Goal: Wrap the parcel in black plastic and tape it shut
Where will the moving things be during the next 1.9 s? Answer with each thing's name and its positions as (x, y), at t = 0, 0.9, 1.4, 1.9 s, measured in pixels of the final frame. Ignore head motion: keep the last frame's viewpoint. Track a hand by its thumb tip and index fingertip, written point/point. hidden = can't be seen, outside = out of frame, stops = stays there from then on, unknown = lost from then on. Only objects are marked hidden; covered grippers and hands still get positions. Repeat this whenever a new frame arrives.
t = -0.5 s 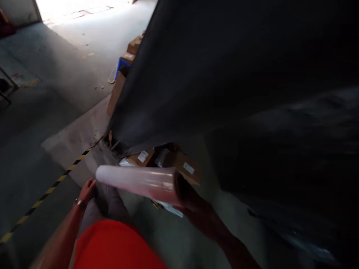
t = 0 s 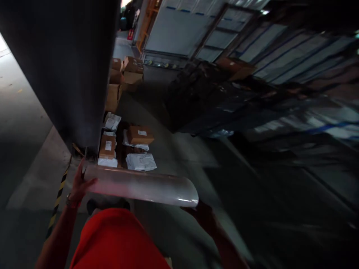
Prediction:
roll of clear stretch film: (141, 186) (221, 212) (221, 189) (227, 183)
left hand: (97, 176)/(85, 159) (202, 212)/(208, 187) (211, 189)/(221, 174) (223, 189)/(231, 181)
right hand: (181, 201)/(181, 200) (239, 214)/(224, 207) (241, 201)/(228, 198) (246, 198)/(234, 185)

